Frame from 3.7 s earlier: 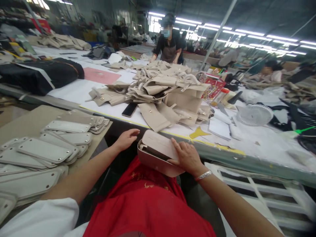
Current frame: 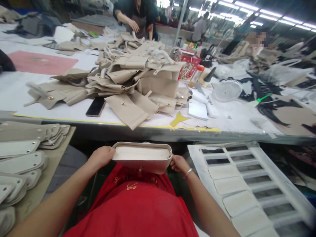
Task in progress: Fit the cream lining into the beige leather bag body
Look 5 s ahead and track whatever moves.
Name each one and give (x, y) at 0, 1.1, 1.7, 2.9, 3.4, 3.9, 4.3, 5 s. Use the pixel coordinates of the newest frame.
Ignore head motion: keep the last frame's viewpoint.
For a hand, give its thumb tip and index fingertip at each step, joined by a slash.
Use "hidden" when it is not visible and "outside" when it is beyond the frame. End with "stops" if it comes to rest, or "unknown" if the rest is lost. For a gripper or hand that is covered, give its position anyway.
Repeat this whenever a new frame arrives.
left hand: (114, 149)/(112, 158) (115, 149)/(111, 158) (116, 149)/(112, 157) (112, 149)/(110, 155) (113, 149)/(112, 154) (117, 152)/(115, 152) (117, 146)/(110, 154) (118, 149)/(111, 151)

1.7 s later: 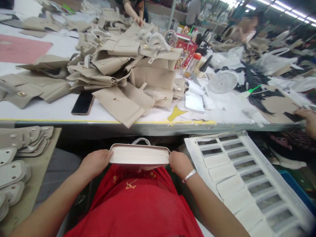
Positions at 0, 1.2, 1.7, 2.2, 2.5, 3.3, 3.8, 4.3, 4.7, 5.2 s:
left hand: (113, 152)/(109, 160) (108, 152)/(107, 158) (110, 152)/(108, 157) (115, 154)/(112, 154) (114, 149)/(107, 158) (115, 151)/(108, 155) (113, 148)/(109, 155) (114, 153)/(104, 155) (160, 171)/(162, 161) (160, 173)/(161, 159)

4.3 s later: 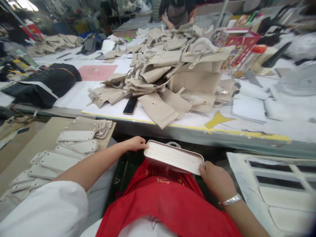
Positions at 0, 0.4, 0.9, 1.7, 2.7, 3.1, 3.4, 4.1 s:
cream lining panel: (174, 157) (166, 155) (167, 154) (174, 157) (174, 160) (174, 161) (174, 161) (169, 156)
beige leather bag body: (173, 161) (167, 157) (168, 156) (173, 161) (174, 164) (174, 164) (174, 162) (169, 157)
left hand: (148, 148)/(140, 148) (190, 177)/(193, 168) (189, 180)/(192, 166) (158, 144)/(159, 139) (180, 152)/(185, 152) (177, 156)/(183, 156) (177, 154)/(182, 154) (155, 147)/(162, 148)
right hand: (200, 166)/(203, 170) (201, 165)/(204, 170) (200, 162)/(203, 167) (194, 162)/(202, 167) (194, 155)/(191, 153) (194, 159)/(190, 157) (189, 154)/(192, 156) (170, 149)/(176, 147)

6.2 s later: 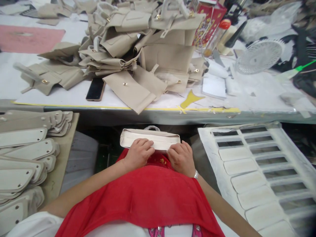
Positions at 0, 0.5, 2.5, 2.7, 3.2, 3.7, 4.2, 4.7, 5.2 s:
beige leather bag body: (151, 142) (151, 142) (148, 138) (147, 138) (146, 137) (145, 136) (145, 143) (148, 143) (149, 143)
yellow Y-shaped plastic tool: (191, 99) (191, 99) (191, 99) (191, 99) (191, 99) (191, 99) (191, 99) (192, 100) (198, 111)
left hand: (150, 152)/(152, 152) (151, 148)/(151, 149) (144, 142)/(144, 140) (139, 142)/(139, 143) (127, 142)/(129, 142) (120, 141)/(122, 142) (136, 144)/(142, 131) (165, 151)/(169, 135) (174, 154)/(174, 135)
right hand: (169, 152)/(168, 154) (170, 151)/(180, 149) (148, 143)/(143, 149) (144, 143)/(140, 149) (135, 142)/(132, 148) (122, 148)/(122, 147) (161, 134)/(157, 145) (187, 100)/(195, 98) (200, 115)/(202, 117)

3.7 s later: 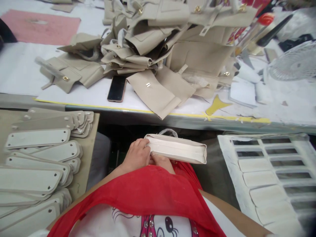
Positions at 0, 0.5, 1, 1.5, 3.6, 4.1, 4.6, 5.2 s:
cream lining panel: (175, 149) (180, 155) (175, 153) (176, 153) (180, 160) (179, 158) (179, 155) (178, 155)
beige leather bag body: (175, 148) (178, 159) (176, 155) (178, 156) (179, 166) (180, 163) (181, 160) (179, 157)
yellow Y-shaped plastic tool: (216, 105) (216, 105) (219, 107) (230, 121) (197, 155) (214, 160) (234, 166) (212, 173)
left hand: (148, 152)/(149, 153) (165, 157)/(171, 143) (195, 165)/(199, 148) (205, 169)/(205, 149) (199, 147)/(193, 152) unknown
right hand: (149, 159)/(149, 158) (204, 154)/(194, 163) (218, 109)/(227, 107) (239, 131)/(240, 133) (203, 149)/(201, 150) unknown

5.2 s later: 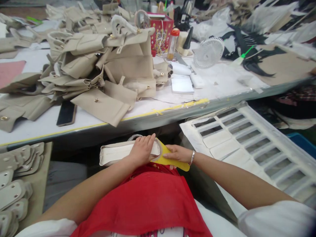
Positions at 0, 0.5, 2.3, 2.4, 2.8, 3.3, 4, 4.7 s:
cream lining panel: (127, 152) (125, 151) (122, 154) (115, 156) (127, 154) (127, 151) (132, 151) (135, 150)
beige leather bag body: (129, 153) (128, 152) (126, 155) (121, 158) (128, 158) (127, 153) (132, 149) (136, 148)
yellow Y-shaped plastic tool: (169, 157) (166, 157) hidden (148, 131) (120, 143) (106, 143) (109, 141) (111, 141)
left hand: (156, 154)/(155, 135) (151, 157)/(155, 135) (154, 164)/(152, 143) (139, 161)/(137, 142) (86, 151)/(103, 145) (80, 150)/(105, 144) (94, 148)/(104, 147) (96, 151)/(107, 150)

